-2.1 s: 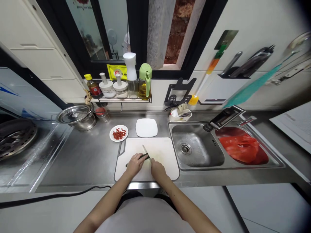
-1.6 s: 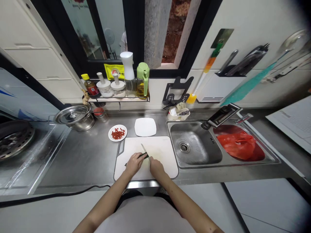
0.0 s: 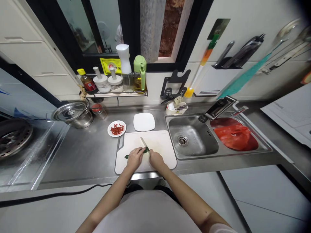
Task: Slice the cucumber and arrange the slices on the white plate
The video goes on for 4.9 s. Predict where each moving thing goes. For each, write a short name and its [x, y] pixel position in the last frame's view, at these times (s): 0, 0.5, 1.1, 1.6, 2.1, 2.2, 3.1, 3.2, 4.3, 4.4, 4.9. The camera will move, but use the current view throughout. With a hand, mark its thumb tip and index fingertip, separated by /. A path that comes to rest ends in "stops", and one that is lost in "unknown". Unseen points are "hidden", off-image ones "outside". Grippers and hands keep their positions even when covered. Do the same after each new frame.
kitchen knife with black handle: [147, 147] [148, 145] [158, 146] [157, 148] [163, 148] [163, 148] [163, 148] [163, 147] [157, 147] [155, 148] [150, 150]
round cucumber slice: hidden hidden [148, 143] [146, 145] [127, 136] stops
left hand: [142, 153]/[146, 148] [142, 152]/[144, 146] [133, 142]/[134, 139] [145, 144]/[145, 144] [126, 135]/[125, 134] [127, 135]/[126, 134] [128, 134]/[127, 135] [128, 136]/[128, 136] [143, 154]/[145, 149] stops
right hand: [152, 155]/[150, 153] [155, 151]/[153, 149] [161, 148]/[158, 144] [159, 149]/[155, 145] [167, 150]/[164, 146] [166, 150]/[164, 146] [167, 150]/[164, 146] [166, 149]/[164, 145] [160, 151]/[159, 151] [157, 152]/[157, 151] [154, 154]/[154, 153]

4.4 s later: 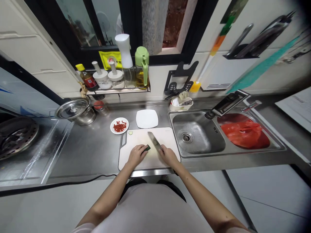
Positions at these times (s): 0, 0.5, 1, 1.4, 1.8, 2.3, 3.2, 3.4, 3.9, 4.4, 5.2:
kitchen knife with black handle: [158, 146] [154, 148] [153, 148] [153, 149] [155, 152] [156, 154] [152, 149] [152, 148] [151, 146] [151, 146] [152, 149]
right hand: [161, 150]/[161, 149] [158, 152]/[158, 151] [157, 153]/[157, 152] [158, 155]/[157, 154] [160, 158]/[159, 157] [163, 160]/[161, 159] [158, 154]/[156, 153] [157, 154]/[155, 152] [155, 152]/[154, 150] [154, 151]/[153, 150] [157, 155]/[155, 153]

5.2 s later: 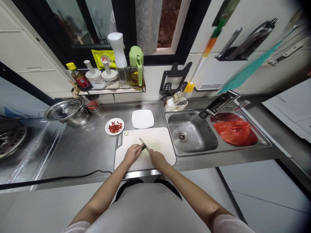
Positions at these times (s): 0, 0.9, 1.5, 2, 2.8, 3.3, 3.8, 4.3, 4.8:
kitchen knife with black handle: [148, 150] [146, 147] [147, 149] [146, 148] [148, 151] [144, 145] [146, 148] [152, 154] [157, 149]
left hand: [141, 149]/[144, 145] [141, 149]/[144, 145] [141, 149]/[144, 146] [141, 149]/[144, 145] [141, 149]/[144, 146] [141, 149]/[144, 145] [141, 149]/[144, 146] [141, 149]/[144, 146] [137, 144]/[139, 141]
right hand: [153, 155]/[151, 153] [152, 153]/[149, 151] [153, 155]/[150, 153] [152, 155]/[150, 153] [154, 158]/[151, 155] [148, 150]/[146, 147] [153, 154]/[150, 152] [155, 158]/[155, 157] [158, 151]/[159, 150]

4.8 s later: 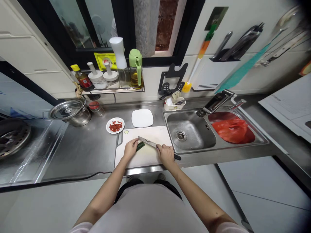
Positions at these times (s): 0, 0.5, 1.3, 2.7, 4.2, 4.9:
kitchen knife with black handle: [156, 146] [157, 146] [155, 145] [159, 142] [150, 146] [148, 147]
round cucumber slice: [145, 141] [145, 141] [139, 137] [125, 132] stops
left hand: [137, 141]/[139, 138] [144, 141]/[144, 139] [138, 136]/[138, 136] [127, 130]/[127, 131] [143, 148]/[145, 144] [143, 148]/[145, 144]
right hand: [157, 148]/[158, 147] [159, 148]/[156, 143] [159, 147]/[156, 142] [162, 145]/[160, 140] [153, 150]/[153, 150] [153, 152]/[152, 152]

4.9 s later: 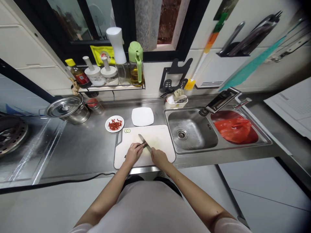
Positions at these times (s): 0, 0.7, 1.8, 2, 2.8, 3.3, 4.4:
kitchen knife with black handle: [148, 147] [149, 149] [152, 152] [151, 152] [148, 148] [147, 147] [143, 142]
right hand: [152, 152]/[152, 152] [154, 154]/[153, 154] [157, 157]/[155, 157] [156, 157]/[154, 156] [153, 154]/[152, 153] [152, 153]/[151, 152] [147, 148]/[146, 147]

